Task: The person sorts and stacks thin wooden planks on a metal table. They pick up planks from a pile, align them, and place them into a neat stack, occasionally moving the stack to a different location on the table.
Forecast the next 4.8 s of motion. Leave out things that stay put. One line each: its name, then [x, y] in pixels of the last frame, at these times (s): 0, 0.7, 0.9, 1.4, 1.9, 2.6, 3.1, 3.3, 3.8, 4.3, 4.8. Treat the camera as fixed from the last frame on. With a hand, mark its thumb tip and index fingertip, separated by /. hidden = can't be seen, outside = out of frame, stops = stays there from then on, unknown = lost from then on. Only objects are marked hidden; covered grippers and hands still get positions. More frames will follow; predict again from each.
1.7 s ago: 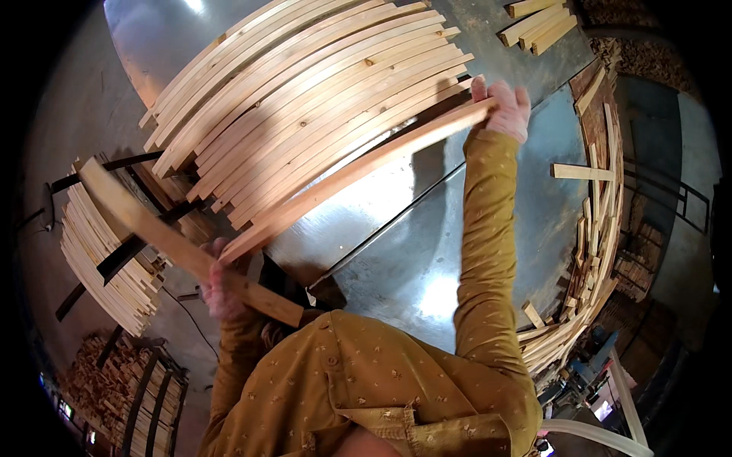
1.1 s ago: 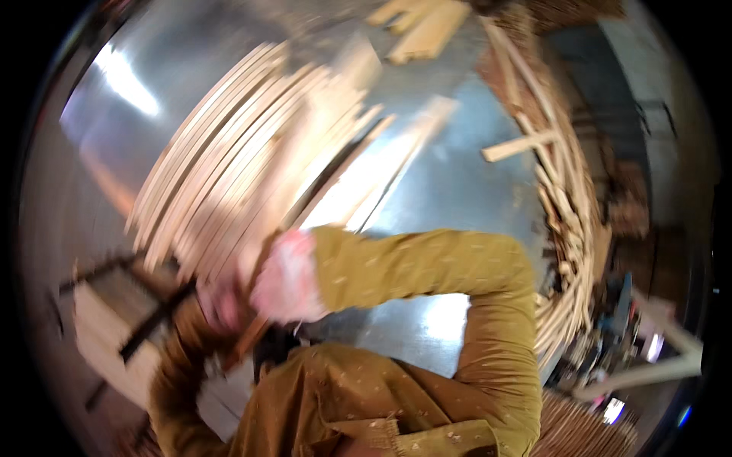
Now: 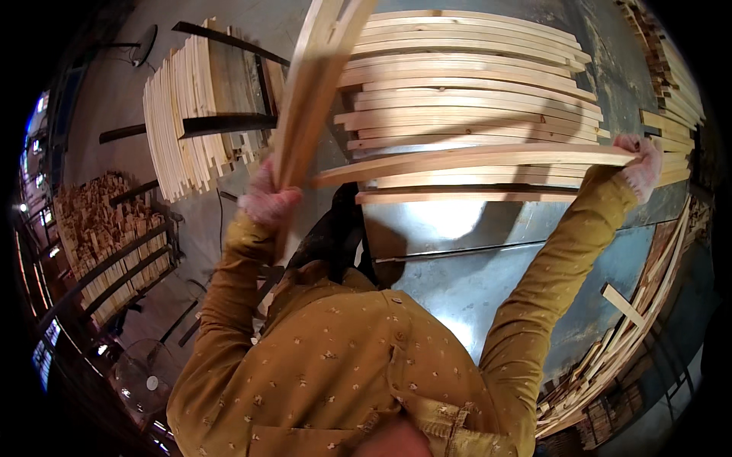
bunch of pale wooden planks: [309, 97] [327, 75] [178, 55] [175, 91] hidden hidden hidden hidden hidden hidden hidden
thin wooden plank: [475, 158] [318, 60] [173, 53] [180, 89] hidden hidden hidden hidden hidden hidden hidden
thin wooden plank: hidden hidden hidden hidden hidden [474, 74] [205, 47] [107, 128] hidden hidden hidden
left hand: [299, 186]/[292, 149] [258, 205]/[237, 142] [177, 156]/[147, 142] [169, 154]/[161, 154] [273, 86]/[267, 73] [357, 88]/[341, 88] [235, 79]/[213, 50] [133, 145]/[130, 136] [239, 103]/[231, 92] [322, 165]/[338, 130] [575, 295]/[599, 287]
right hand: [641, 131]/[643, 145] [209, 28]/[254, 1] [108, 69]/[119, 45] [221, 112]/[244, 74] [480, 159]/[498, 182] [587, 88]/[608, 95] [436, 117]/[469, 82] [517, 176]/[529, 170] [491, 166]/[509, 158] [447, 367]/[459, 380] [453, 421]/[443, 423]

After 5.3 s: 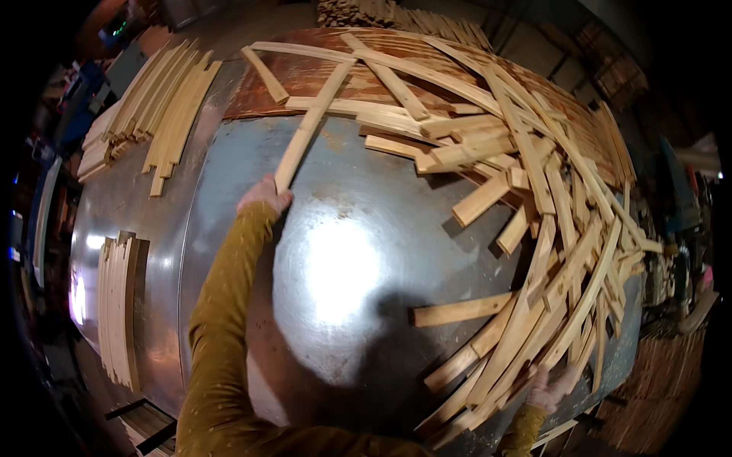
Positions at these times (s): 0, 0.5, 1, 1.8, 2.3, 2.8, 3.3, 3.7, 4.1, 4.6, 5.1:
thin wooden plank: [311, 120] [303, 191] [191, 253] hidden hidden hidden hidden hidden hidden hidden hidden
thin wooden plank: [360, 110] [362, 105] [309, 222] hidden hidden hidden hidden hidden hidden hidden hidden
thin wooden plank: [264, 73] [264, 73] [264, 73] [274, 88] [223, 166] [206, 296] [204, 361] [221, 352] [200, 340] [196, 342] [197, 355]
thin wooden plank: [315, 51] [315, 51] [315, 51] [300, 85] [237, 170] [212, 288] [231, 350] [240, 332] [215, 332] [206, 337] [207, 355]
thin wooden plank: hidden hidden [427, 78] [408, 112] [359, 68] [275, 201] [251, 288] [230, 342] [208, 334] [200, 338] [202, 354]
thin wooden plank: hidden hidden hidden hidden hidden hidden [527, 370] [527, 370] [527, 370] [571, 326] [406, 399]
left hand: [289, 193]/[272, 182] [312, 260]/[335, 249] [241, 278]/[240, 267] [242, 109]/[234, 98] [221, 241]/[204, 222] [220, 351]/[229, 341] [216, 377]/[238, 381] [250, 389]/[250, 378] [236, 403]/[212, 382] [228, 402]/[199, 386] [413, 430]/[397, 401]
right hand: [546, 366]/[570, 356] [406, 100]/[440, 80] [444, 230]/[413, 199] [503, 180]/[482, 137] [412, 111]/[418, 95] [359, 272]/[375, 218] [280, 358]/[272, 331] [256, 409]/[266, 384] [250, 435]/[243, 416] [487, 347]/[537, 345] [508, 370]/[543, 343]

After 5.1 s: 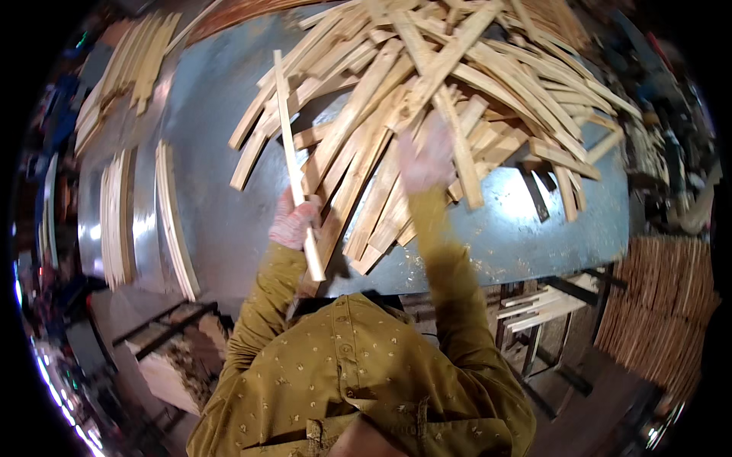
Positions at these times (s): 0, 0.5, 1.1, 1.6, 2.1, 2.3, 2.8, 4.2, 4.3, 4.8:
thin wooden plank: [294, 166] [188, 193] [174, 200] [177, 208] hidden hidden hidden hidden hidden hidden
thin wooden plank: [446, 63] [356, 120] [179, 201] [181, 208] hidden hidden hidden hidden hidden hidden
thin wooden plank: [352, 109] [352, 109] [352, 109] [352, 109] [358, 104] [325, 127] [208, 189] [219, 182] [205, 189] [141, 226]
thin wooden plank: hidden hidden [436, 98] [429, 64] [496, 16] [477, 33] [249, 106] [223, 175] [210, 182] [146, 226]
left hand: [311, 210]/[300, 186] [212, 250]/[198, 241] [188, 242]/[174, 246] [196, 258]/[168, 241] [330, 181]/[307, 154] [301, 218]/[285, 201] [217, 204]/[215, 204] [242, 231]/[224, 218] [231, 242]/[215, 229] [160, 271]/[149, 269]
right hand: [393, 133]/[438, 116] [342, 165]/[344, 145] [199, 270]/[208, 255] [446, 128]/[477, 112] [508, 88]/[532, 73] [495, 98]/[513, 86] [326, 128]/[321, 93] [218, 188]/[230, 180] [224, 177]/[238, 163] [390, 79]/[434, 74]

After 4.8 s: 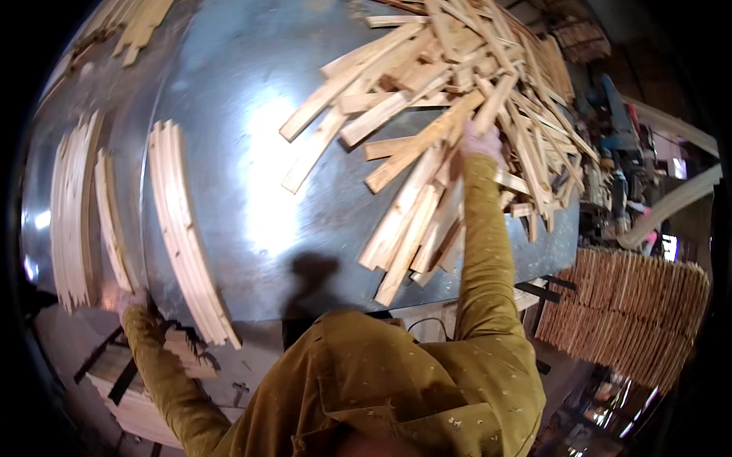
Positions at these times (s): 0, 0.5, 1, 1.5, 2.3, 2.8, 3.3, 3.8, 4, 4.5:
thin wooden plank: [111, 219] [120, 252] stops
thin wooden plank: [117, 219] [127, 250] stops
thin wooden plank: [494, 103] [446, 168] [350, 199] [283, 212] [174, 21] hidden hidden hidden hidden hidden
thin wooden plank: hidden hidden [532, 152] [434, 131] [417, 75] [322, 151] [313, 170] [280, 180] [273, 184] [180, 24]
thin wooden plank: hidden hidden hidden hidden hidden [348, 88] [359, 142] [287, 174] [279, 181] [188, 23]
left hand: [138, 285]/[122, 280] [405, 208]/[407, 193] [355, 214]/[342, 195] [293, 266]/[324, 256] [156, 73]/[149, 84] [319, 214]/[338, 210] [310, 208]/[315, 204] [309, 236]/[304, 220] [306, 245]/[302, 223] [178, 70]/[183, 71]
right hand: [467, 124]/[495, 130] [448, 169]/[443, 172] [517, 181]/[519, 184] [497, 191]/[498, 165] [416, 185]/[415, 157] [355, 92]/[335, 101] [363, 172]/[365, 151] [312, 224]/[316, 195] [345, 219]/[345, 199] [477, 193]/[491, 181]

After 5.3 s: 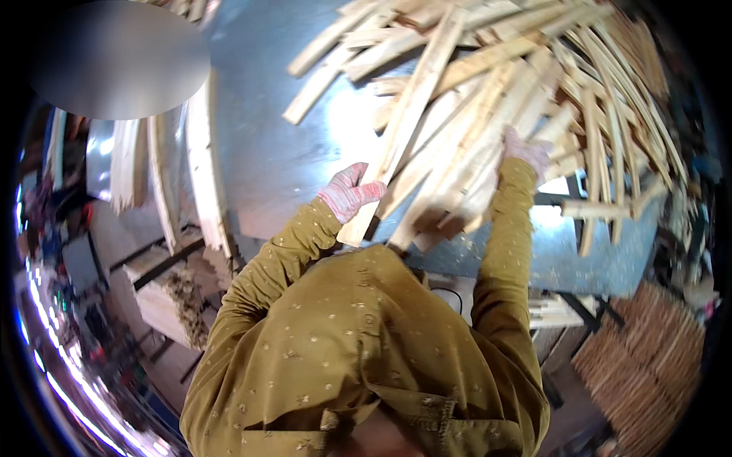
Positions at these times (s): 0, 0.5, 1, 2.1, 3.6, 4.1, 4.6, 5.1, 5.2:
thin wooden plank: [406, 120] [229, 126] [215, 165] hidden hidden hidden hidden hidden hidden
thin wooden plank: [498, 149] [412, 138] [272, 146] [222, 163] [216, 148] [216, 148] [216, 148] hidden hidden
thin wooden plank: hidden hidden hidden hidden [244, 85] [237, 130] [216, 106] [218, 137] [225, 138]
thin wooden plank: hidden hidden hidden hidden [394, 70] [278, 114] [274, 117] [227, 133] [234, 135]
thin wooden plank: hidden hidden hidden hidden [312, 84] [312, 84] [312, 84] [312, 84] [328, 87]
left hand: [380, 182]/[378, 171] [248, 199]/[227, 191] [283, 198]/[298, 182] [245, 206]/[218, 187] [254, 125]/[285, 115] [262, 174]/[282, 172] [251, 169]/[252, 167] [263, 206]/[260, 197] [265, 210]/[248, 203]
right hand: [512, 128]/[548, 149] [406, 106]/[383, 95] [289, 105]/[312, 88] [451, 209]/[505, 196] [397, 142]/[402, 120] [313, 129]/[295, 136] [303, 157]/[305, 151] [314, 156]/[334, 127] [352, 150]/[387, 131]

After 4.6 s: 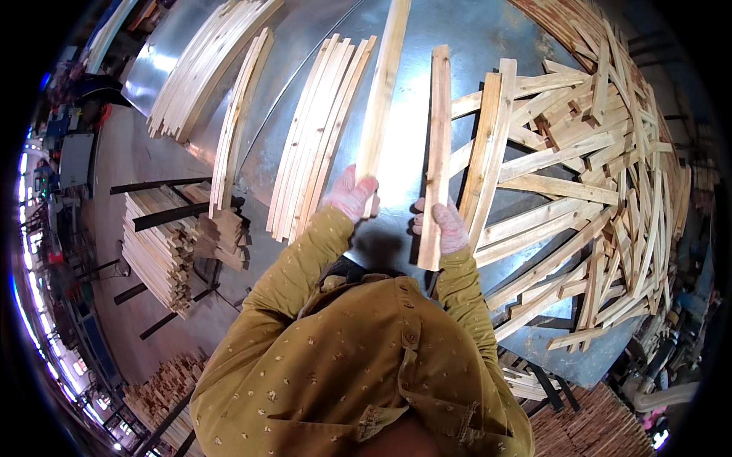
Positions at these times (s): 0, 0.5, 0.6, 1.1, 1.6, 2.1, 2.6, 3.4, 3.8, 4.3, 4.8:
thin wooden plank: [383, 101] [361, 131] [357, 132] [353, 148] [353, 148] [353, 148] hidden hidden hidden hidden hidden
thin wooden plank: [437, 154] [371, 132] [366, 135] [359, 149] [359, 149] [359, 149] hidden hidden hidden hidden hidden
thin wooden plank: [493, 154] [493, 154] [494, 160] [511, 190] [373, 148] [365, 154] hidden hidden hidden hidden hidden
orange-tinted wooden plank: [477, 160] [477, 160] [477, 160] [477, 160] [458, 210] [470, 185] outside hidden hidden outside outside
thin wooden plank: hidden hidden hidden hidden hidden hidden [488, 88] [449, 164] [376, 152] [262, 186] [261, 93]
thin wooden plank: hidden hidden hidden hidden [562, 170] [562, 170] [574, 157] [489, 167] [398, 116] [373, 120] [373, 120]
left hand: [375, 182]/[365, 175] [360, 220]/[354, 207] [351, 221]/[331, 203] [407, 237]/[395, 201] [346, 220]/[328, 187] [439, 251]/[432, 230] [472, 16]/[453, 19] [409, 171]/[445, 188] [376, 194]/[383, 193] [285, 181]/[267, 151] [246, 155]/[228, 131]
right hand: [437, 202]/[427, 191] [439, 203]/[470, 189] [470, 214]/[500, 211] [479, 225]/[471, 217] [457, 220]/[441, 196] [477, 203]/[451, 191] [526, 215]/[545, 207] [502, 224]/[473, 198] [374, 223]/[390, 192] [381, 203]/[376, 178] [533, 63]/[547, 44]

